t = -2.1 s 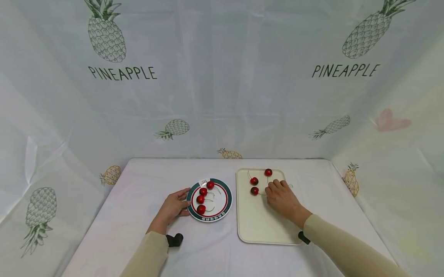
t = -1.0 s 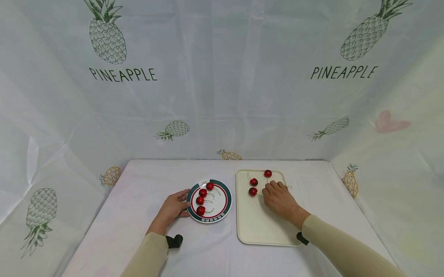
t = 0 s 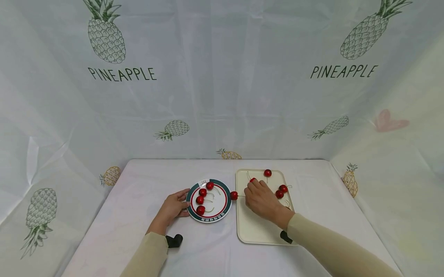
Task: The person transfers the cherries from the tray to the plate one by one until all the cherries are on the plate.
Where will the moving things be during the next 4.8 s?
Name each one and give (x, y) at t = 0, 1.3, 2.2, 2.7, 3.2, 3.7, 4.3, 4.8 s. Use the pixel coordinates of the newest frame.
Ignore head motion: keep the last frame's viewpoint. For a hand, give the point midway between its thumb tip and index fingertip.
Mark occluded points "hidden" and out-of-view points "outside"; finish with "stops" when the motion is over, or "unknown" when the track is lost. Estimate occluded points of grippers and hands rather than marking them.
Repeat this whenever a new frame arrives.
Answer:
red cherry: (234, 195) (208, 203) stops
right hand: (251, 199) (223, 204) (223, 205) (227, 204) (239, 203) (256, 202) (289, 202) (300, 202)

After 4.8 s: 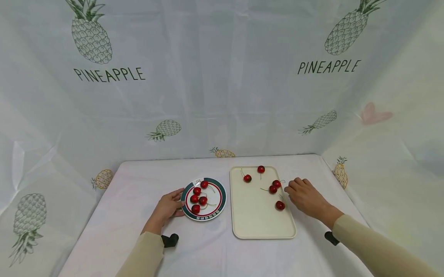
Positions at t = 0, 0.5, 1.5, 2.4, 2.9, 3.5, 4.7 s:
red cherry: (280, 205) (280, 205) (280, 206) (274, 208) (273, 205) (272, 209) (263, 197)
right hand: (292, 197) (286, 201) (288, 210) (287, 211) (287, 213) (286, 217) (275, 203)

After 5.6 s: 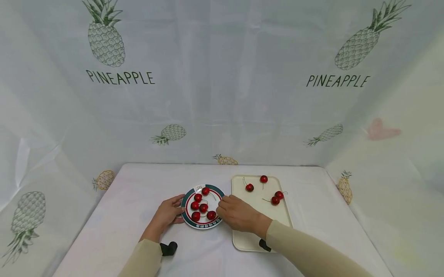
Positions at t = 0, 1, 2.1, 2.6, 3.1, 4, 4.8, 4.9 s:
right hand: (222, 218) (222, 215) (273, 212) (289, 220) (288, 206) (294, 195) stops

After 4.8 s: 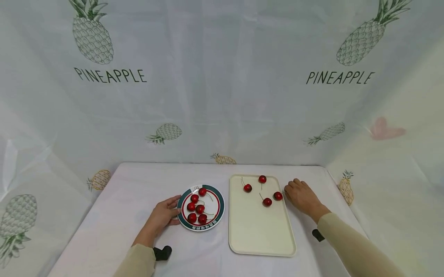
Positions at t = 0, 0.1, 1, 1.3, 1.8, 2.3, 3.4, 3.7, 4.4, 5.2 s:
red cherry: (277, 196) (278, 196) (259, 191) (241, 191) (220, 195) (210, 197) (204, 199) stops
right hand: (290, 195) (290, 196) (273, 194) (255, 193) (231, 198) (220, 200) (228, 200) (252, 188) (264, 196) (277, 197)

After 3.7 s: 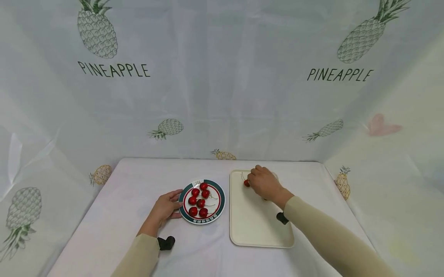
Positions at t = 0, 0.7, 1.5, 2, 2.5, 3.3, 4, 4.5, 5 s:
red cherry: (267, 197) (267, 197) (266, 196) (266, 195) (266, 195) (261, 188) (235, 185) (212, 195) (209, 199)
right hand: (253, 184) (264, 191) (277, 192) (280, 198) (281, 199) (279, 195) (250, 191) (226, 199) (222, 202)

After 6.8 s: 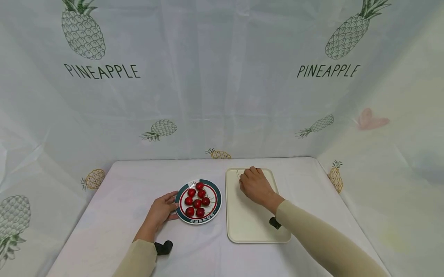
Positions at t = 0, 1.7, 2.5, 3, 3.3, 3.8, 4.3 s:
red cherry: hidden (256, 172) (256, 171) (253, 172) (251, 173) (244, 174) (229, 179)
right hand: (246, 183) (266, 182) (268, 182) (268, 180) (267, 180) (261, 181) (246, 185)

